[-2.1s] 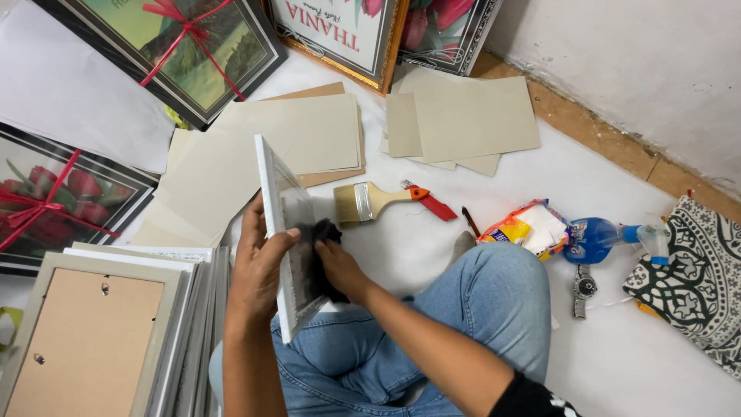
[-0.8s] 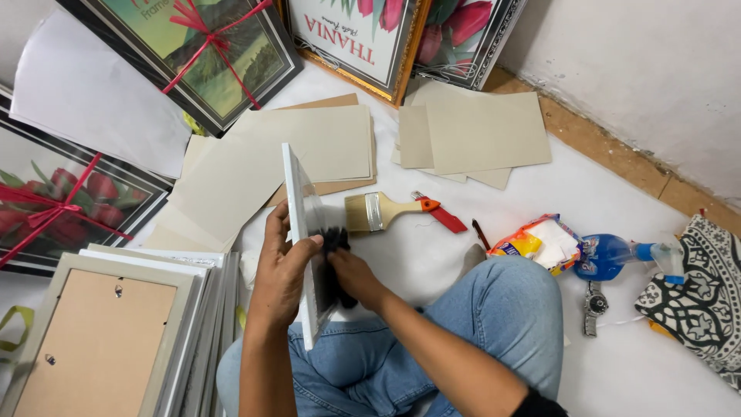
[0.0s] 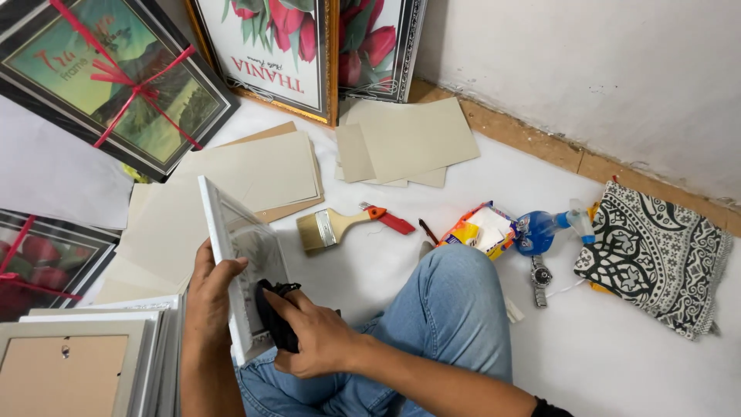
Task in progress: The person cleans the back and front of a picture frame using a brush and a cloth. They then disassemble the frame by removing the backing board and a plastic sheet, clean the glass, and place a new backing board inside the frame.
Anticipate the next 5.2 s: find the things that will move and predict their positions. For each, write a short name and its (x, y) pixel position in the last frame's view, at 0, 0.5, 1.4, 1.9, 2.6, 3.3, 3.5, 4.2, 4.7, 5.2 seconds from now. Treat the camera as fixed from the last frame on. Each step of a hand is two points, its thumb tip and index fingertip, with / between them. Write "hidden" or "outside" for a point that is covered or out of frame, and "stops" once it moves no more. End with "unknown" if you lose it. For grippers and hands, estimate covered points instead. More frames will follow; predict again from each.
white picture frame with grey tulip print: (243, 269) (243, 262) (226, 263) (225, 263) (211, 266) (201, 279) (189, 285) (218, 280) (240, 317) (226, 314)
dark cloth: (278, 313) (374, 325) (252, 270) (230, 192) (336, 307) (363, 309) stops
left hand: (237, 267)/(230, 233) (225, 253)/(216, 229) (235, 260)/(227, 236) (233, 262)/(229, 235) (221, 268)/(207, 246) (212, 278)/(203, 301) (198, 287)/(190, 314) (135, 313)/(146, 293) (133, 382)/(143, 361) (90, 356)/(79, 359)
right hand: (277, 356)/(267, 287) (396, 361)/(368, 321) (246, 284)/(241, 272) (232, 211)/(222, 192) (334, 313)/(337, 296) (306, 321)/(314, 309) (301, 311)/(312, 299) (372, 248)/(353, 256) (360, 265)/(348, 263) (368, 260)/(359, 250)

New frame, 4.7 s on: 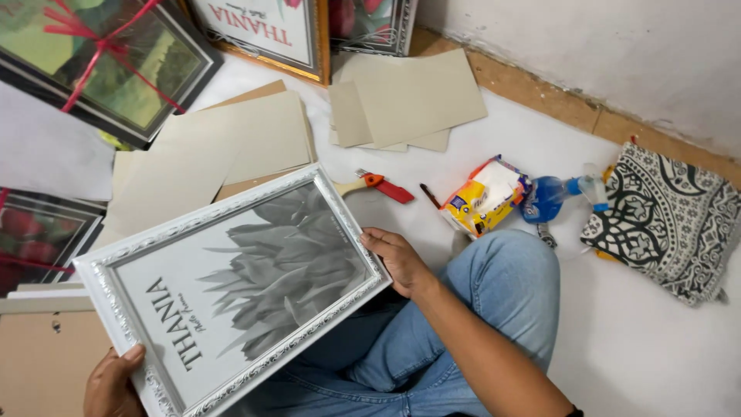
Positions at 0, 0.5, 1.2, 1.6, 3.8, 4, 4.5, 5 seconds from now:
white picture frame with grey tulip print: (237, 295) (219, 292) (202, 331) (81, 412) (29, 374) stops
dark cloth: (367, 283) (367, 283) (367, 283) (367, 283) (367, 283) (367, 283) (372, 269) (404, 250)
wooden-handled paintbrush: (345, 188) (345, 188) (345, 188) (345, 188) (330, 192) (340, 183) (371, 178) (371, 173)
red utility knife: (393, 190) (393, 190) (393, 190) (393, 190) (393, 190) (408, 187) hidden hidden
left hand: (134, 360)/(144, 338) (95, 329)/(86, 332) outside outside (113, 389)/(75, 387) (282, 281)/(260, 256) (392, 288)/(346, 245) (363, 249)/(355, 232)
right hand: (363, 240)/(351, 237) (372, 235)/(362, 224) (285, 260)/(279, 236) (135, 308)/(128, 285) (363, 192)/(343, 172) (366, 192)/(366, 180) (401, 189)/(407, 175) (397, 197)/(403, 181)

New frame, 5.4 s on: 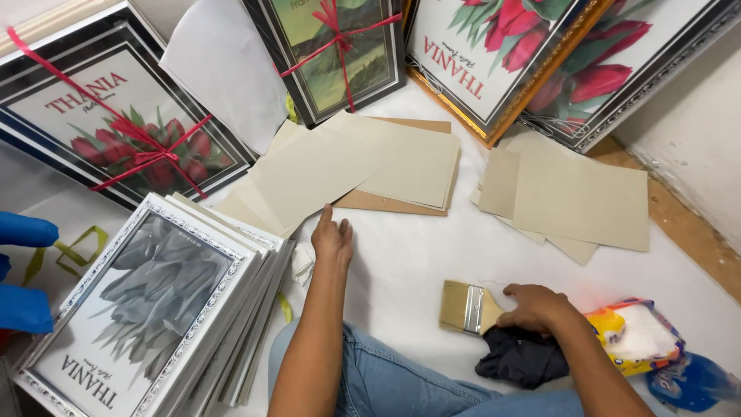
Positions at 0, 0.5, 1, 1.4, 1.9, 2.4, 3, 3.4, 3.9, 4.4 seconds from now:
bunch of beige sheets: (307, 174) (313, 178) (401, 208) (456, 203) (514, 187) (527, 189) (527, 185) (464, 213) (553, 188) (611, 199)
bunch of beige sheets: (411, 166) (411, 166) (411, 166) (411, 166) (411, 166) (387, 159) (374, 155) (435, 245) (512, 241) (555, 255)
small grey-brown sheet: hidden hidden hidden hidden hidden hidden hidden (431, 161) (431, 161) (453, 161)
left hand: (326, 206)/(327, 219) (296, 217)/(302, 220) (355, 223)/(351, 225) (381, 228)/(385, 234) (391, 190)/(387, 197) (435, 215)/(423, 171) (420, 196)/(426, 181) (468, 271)/(470, 272) (442, 207)/(424, 182) (456, 180)/(459, 174)
right hand: (496, 319)/(508, 294) (486, 278)/(491, 257) (519, 217)/(492, 225) (494, 238)/(485, 233) (523, 227)/(532, 222) (533, 224)/(544, 220) (542, 221)/(546, 218) (501, 247)/(494, 241) (580, 221)/(585, 210) (630, 232)/(635, 223)

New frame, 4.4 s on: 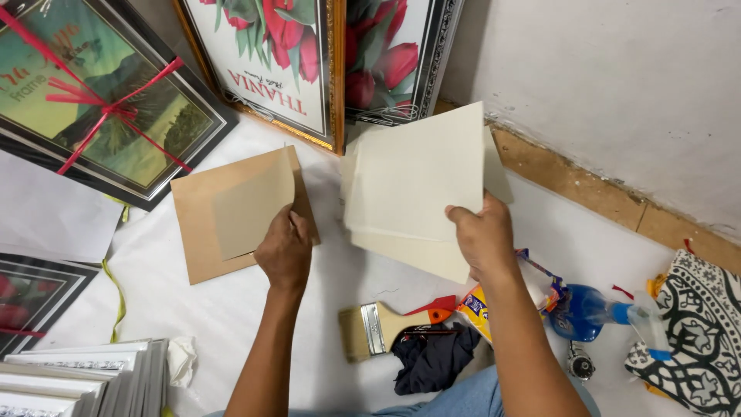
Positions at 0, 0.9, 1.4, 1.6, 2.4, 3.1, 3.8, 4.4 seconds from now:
bunch of beige sheets: (417, 185) (431, 268) (427, 284) (416, 287) (322, 302) (305, 290) (321, 272) (320, 254)
bunch of beige sheets: (411, 249) (491, 280) (546, 282) (524, 295) (301, 330) (216, 317) hidden hidden
small grey-brown sheet: (255, 208) (451, 211) (452, 230) (439, 235) (325, 254) (291, 244) (271, 224) hidden
bunch of beige sheets: (259, 213) (259, 213) (416, 154) (392, 168) (331, 211) (281, 201) (277, 214) hidden
single beige sheet: (494, 168) (494, 168) (494, 168) (494, 168) (494, 168) (444, 203) (271, 280) (232, 275)
left hand: (288, 216)/(290, 209) (379, 175)/(332, 174) (390, 186)/(374, 186) (358, 186)/(350, 185) (274, 285)/(271, 280) (251, 279)/(247, 263) (276, 285)/(274, 273) (255, 283)/(248, 253)
right hand: (447, 209)/(453, 196) (487, 227)/(486, 211) (485, 238)/(475, 225) (483, 241)/(474, 227) (418, 263)/(427, 231) (437, 233)/(444, 232) (384, 247)/(407, 235) (386, 249)/(385, 221)

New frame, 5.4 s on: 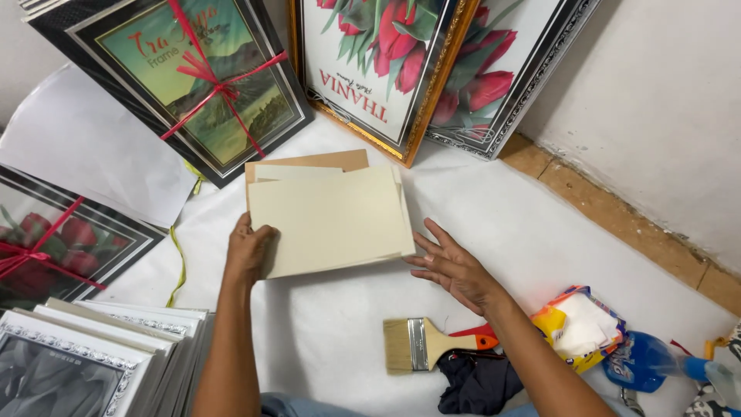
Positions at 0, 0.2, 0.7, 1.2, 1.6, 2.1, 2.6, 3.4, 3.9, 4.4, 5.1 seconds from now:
wooden-handled paintbrush: (421, 344) (421, 344) (421, 344) (421, 344) (421, 344) (421, 344) (421, 344) (427, 331) (428, 325) (429, 325) (438, 323)
red utility knife: (475, 331) (475, 331) (475, 331) (475, 331) (475, 331) (475, 331) (475, 331) (498, 321) (502, 333) (510, 335) (533, 340)
blue spray bottle: (646, 361) (646, 361) (646, 361) (646, 361) (646, 361) (646, 361) (646, 361) (646, 361) (646, 361) (678, 365) (723, 396)
bunch of beige sheets: (333, 220) (304, 204) (311, 202) (309, 206) (316, 240) (362, 238) (302, 173) (326, 186) stops
single beige sheet: (331, 224) (304, 208) (311, 206) (307, 211) (314, 245) (362, 244) (297, 175) (323, 187) stops
brown backing board: (310, 166) (310, 166) (343, 155) (345, 149) (365, 167) (406, 164) (317, 116) (339, 123) stops
left hand: (273, 234)/(264, 214) (258, 224)/(224, 215) (292, 228)/(250, 227) (269, 217)/(256, 219) (263, 252)/(256, 251) (304, 262)/(296, 251) (271, 195)/(239, 200) (426, 361)/(408, 299) (429, 352)/(403, 295) stops
right hand: (423, 257)/(425, 219) (430, 261)/(428, 241) (429, 271)/(430, 255) (434, 267)/(436, 251) (456, 237)/(444, 233) (452, 241)/(456, 220) (449, 246)/(450, 230) (686, 373)/(662, 368) (647, 397)/(675, 398) (648, 367)/(686, 368) (600, 353)/(586, 357)

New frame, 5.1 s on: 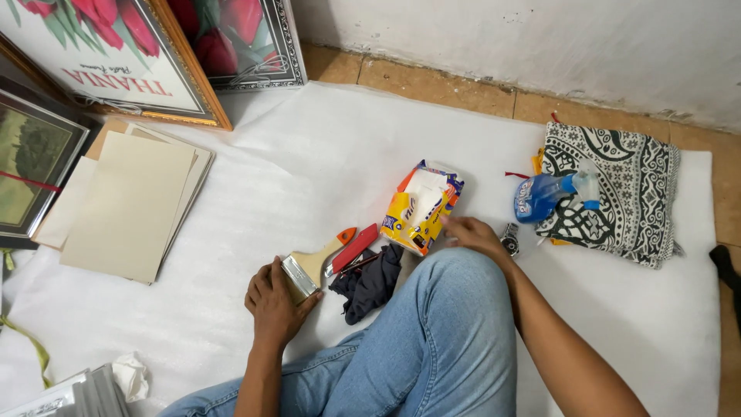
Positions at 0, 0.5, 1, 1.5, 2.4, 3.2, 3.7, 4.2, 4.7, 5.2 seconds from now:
dark cloth: (368, 284) (380, 274) (345, 249) (368, 208) (438, 65) stops
wooden-handled paintbrush: (302, 272) (293, 278) (293, 278) (293, 278) (293, 279) (282, 268) (282, 274) (300, 276) (282, 261) (349, 92)
red utility knife: (354, 248) (339, 252) (339, 252) (339, 252) (364, 238) (362, 232) (355, 233) (355, 228) (360, 217) (429, 105)
yellow and orange tissue pack: (421, 207) (424, 211) (445, 167) (443, 93) stops
left hand: (323, 293)/(277, 258) (373, 295)/(365, 272) (335, 256)/(338, 247) (360, 204)/(362, 199) (350, 259)/(347, 237) (342, 235)/(339, 230) (351, 226)/(338, 226) (350, 234)/(348, 229) (348, 226)/(345, 221) (408, 105)/(408, 95)
right hand: (446, 220)/(449, 227) (453, 216)/(450, 212) (473, 187)/(463, 181) (430, 165)/(443, 152) (441, 210)/(445, 196) (465, 270)/(462, 253) (459, 275)/(463, 252) (488, 262)/(481, 249) (465, 289)/(467, 269) (467, 281)/(474, 268)

